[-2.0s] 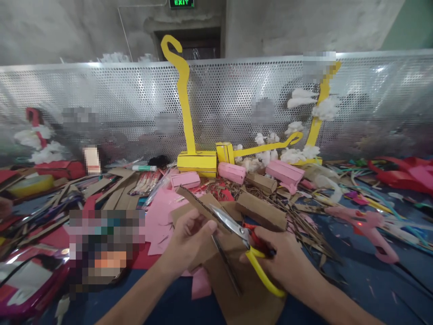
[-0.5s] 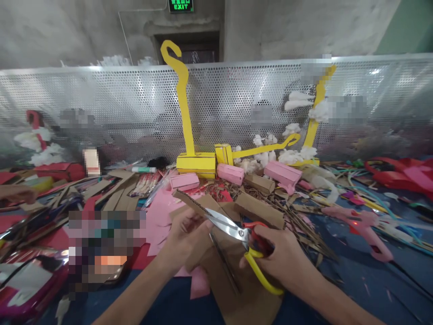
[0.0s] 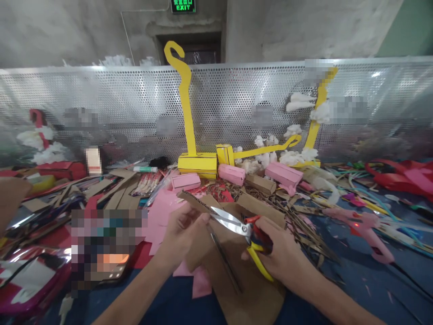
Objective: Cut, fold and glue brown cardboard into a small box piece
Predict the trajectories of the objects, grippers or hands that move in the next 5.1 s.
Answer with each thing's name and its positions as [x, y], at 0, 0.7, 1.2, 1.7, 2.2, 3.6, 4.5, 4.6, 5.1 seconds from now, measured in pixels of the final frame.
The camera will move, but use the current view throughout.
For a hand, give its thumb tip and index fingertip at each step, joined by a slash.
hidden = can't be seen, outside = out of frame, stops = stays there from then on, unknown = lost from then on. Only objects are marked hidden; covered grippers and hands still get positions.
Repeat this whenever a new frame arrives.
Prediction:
scissors with yellow and red handles: [247, 232] [247, 240] [248, 235] [246, 239] [246, 239] [260, 230] [252, 235] [251, 235] [246, 236]
brown cardboard strip: [201, 207] [205, 215] [206, 213] [210, 219] [210, 217] [215, 215] [216, 216] [215, 217] [218, 224]
left hand: [211, 214]/[213, 212] [216, 223]/[217, 224] [217, 220]/[219, 218] [223, 232]/[220, 230] [222, 232]/[221, 227] [214, 222]/[221, 210] [214, 216]/[218, 206] [215, 216]/[218, 207] [218, 221]/[222, 224]
right hand: [243, 250]/[256, 243] [239, 259]/[262, 253] [243, 250]/[260, 247] [239, 257]/[256, 249] [241, 256]/[265, 254] [247, 234]/[249, 234] [243, 244]/[250, 241] [244, 246]/[252, 243] [243, 251]/[256, 250]

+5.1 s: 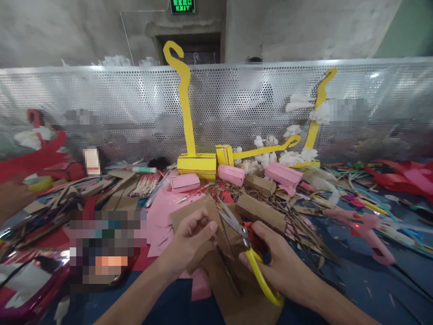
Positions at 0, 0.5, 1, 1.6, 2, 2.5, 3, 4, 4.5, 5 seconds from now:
scissors with yellow and red handles: [246, 237] [242, 241] [243, 241] [249, 234] [243, 239] [242, 241] [240, 235] [239, 240] [241, 240] [249, 223]
brown cardboard strip: [218, 226] [218, 226] [218, 227] [212, 218] [209, 220] [209, 219] [209, 218] [205, 214] [204, 212] [208, 217]
left hand: [217, 222]/[221, 225] [223, 229]/[225, 226] [222, 229]/[226, 225] [212, 217]/[215, 212] [211, 221]/[215, 217] [210, 222]/[215, 218] [210, 216]/[212, 214] [206, 217]/[210, 215] [207, 218]/[212, 212] [204, 209]/[206, 205]
right hand: [243, 253]/[256, 252] [240, 264]/[258, 257] [246, 263]/[261, 261] [244, 252]/[254, 243] [241, 265]/[256, 253] [239, 270]/[259, 261] [239, 255]/[251, 249] [248, 263]/[258, 261] [254, 260]/[259, 261] [253, 236]/[255, 235]

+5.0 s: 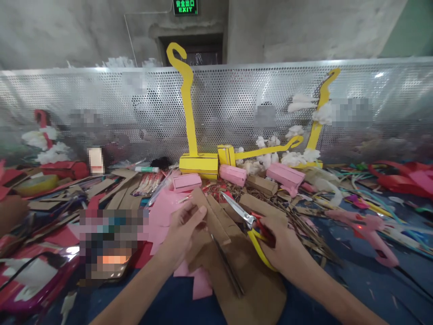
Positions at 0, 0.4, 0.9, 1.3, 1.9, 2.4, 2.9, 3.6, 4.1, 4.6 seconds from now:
brown cardboard strip: [210, 216] [220, 221] [237, 238] [242, 244] [241, 248] [240, 245] [242, 244] [240, 251] [239, 253] [239, 250]
left hand: [206, 208]/[209, 204] [218, 219]/[219, 215] [232, 244]/[235, 237] [233, 244]/[240, 245] [236, 248]/[242, 253] [234, 244]/[239, 246] [238, 245]/[240, 247] [239, 252]/[240, 256] [239, 262]/[237, 270] [234, 254]/[235, 259]
right hand: [255, 236]/[257, 235] [256, 233]/[252, 229] [255, 238]/[250, 240] [250, 242]/[247, 245] [249, 246]/[247, 255] [247, 245]/[245, 247] [250, 243]/[245, 249] [246, 250]/[247, 259] [244, 259]/[247, 267] [244, 255]/[243, 258]

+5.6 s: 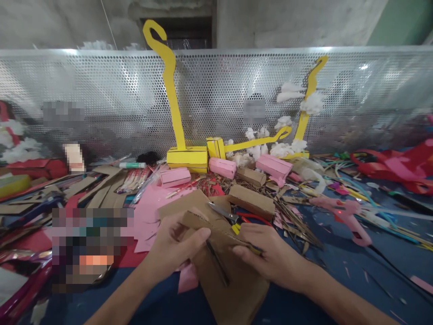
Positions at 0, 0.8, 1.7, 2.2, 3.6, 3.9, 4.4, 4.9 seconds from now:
brown cardboard strip: [220, 233] [218, 236] [226, 238] [278, 199] [224, 216] [225, 216] [223, 210] [224, 211]
long brown cardboard box: [252, 201] [252, 201] [252, 201] [252, 201] [224, 217] stops
left hand: [209, 231]/[209, 232] [211, 226]/[206, 241] [212, 236]/[215, 235] [231, 186]/[230, 181] [213, 226]/[213, 205] [214, 221]/[216, 204] [207, 208]/[210, 202] [209, 210]/[212, 206]
right hand: [233, 249]/[245, 262] [233, 249]/[242, 281] [233, 242]/[231, 244] [266, 196]/[261, 204] [244, 221]/[238, 210] [243, 222]/[237, 211] [249, 209]/[245, 208] [248, 207]/[246, 209]

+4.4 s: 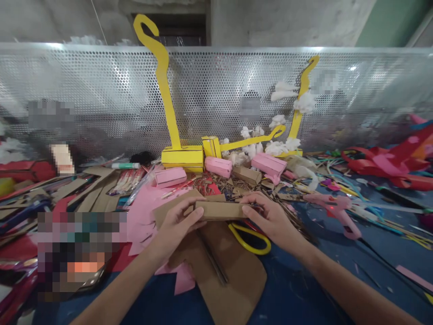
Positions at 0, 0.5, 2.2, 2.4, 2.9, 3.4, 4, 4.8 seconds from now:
brown cardboard strip: [220, 209] [221, 210] hidden [225, 212] [219, 210] [237, 212] [235, 217] [256, 204]
long brown cardboard box: [220, 213] [221, 216] [210, 227] [213, 225] [212, 231] [210, 232] [207, 234] [207, 226]
left hand: [203, 208]/[206, 201] [205, 209]/[209, 205] [202, 206]/[203, 198] [202, 207]/[206, 198] [213, 221]/[208, 198] unknown

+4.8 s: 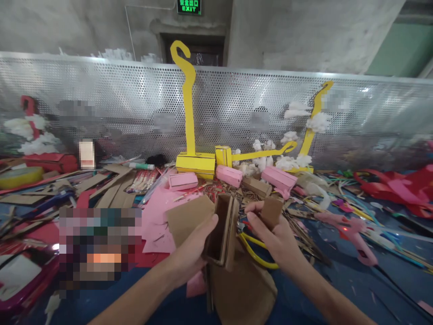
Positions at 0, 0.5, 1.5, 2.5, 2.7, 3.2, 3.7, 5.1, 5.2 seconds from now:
brown cardboard strip: [271, 215] [259, 224] [258, 233] [242, 239] [243, 241] [242, 241] [239, 238] [240, 232] [240, 231]
long brown cardboard box: [222, 231] [241, 245] [223, 221] [231, 240] [231, 240] [233, 235] [231, 227] [230, 232] [230, 232]
left hand: [220, 215]/[228, 213] [246, 255]/[237, 212] [221, 214]/[224, 208] [230, 232]/[224, 211] [229, 232]/[223, 212] [239, 252]/[230, 212] [240, 253]/[228, 208] [241, 243]/[224, 210] [241, 243]/[225, 210]
right hand: [248, 213]/[246, 214] [247, 222]/[242, 217] [250, 214]/[245, 237] [246, 220]/[253, 238] [246, 220]/[258, 238] [245, 227]/[257, 242] [246, 237]/[254, 248] [242, 221]/[249, 236] [242, 221]/[249, 237]

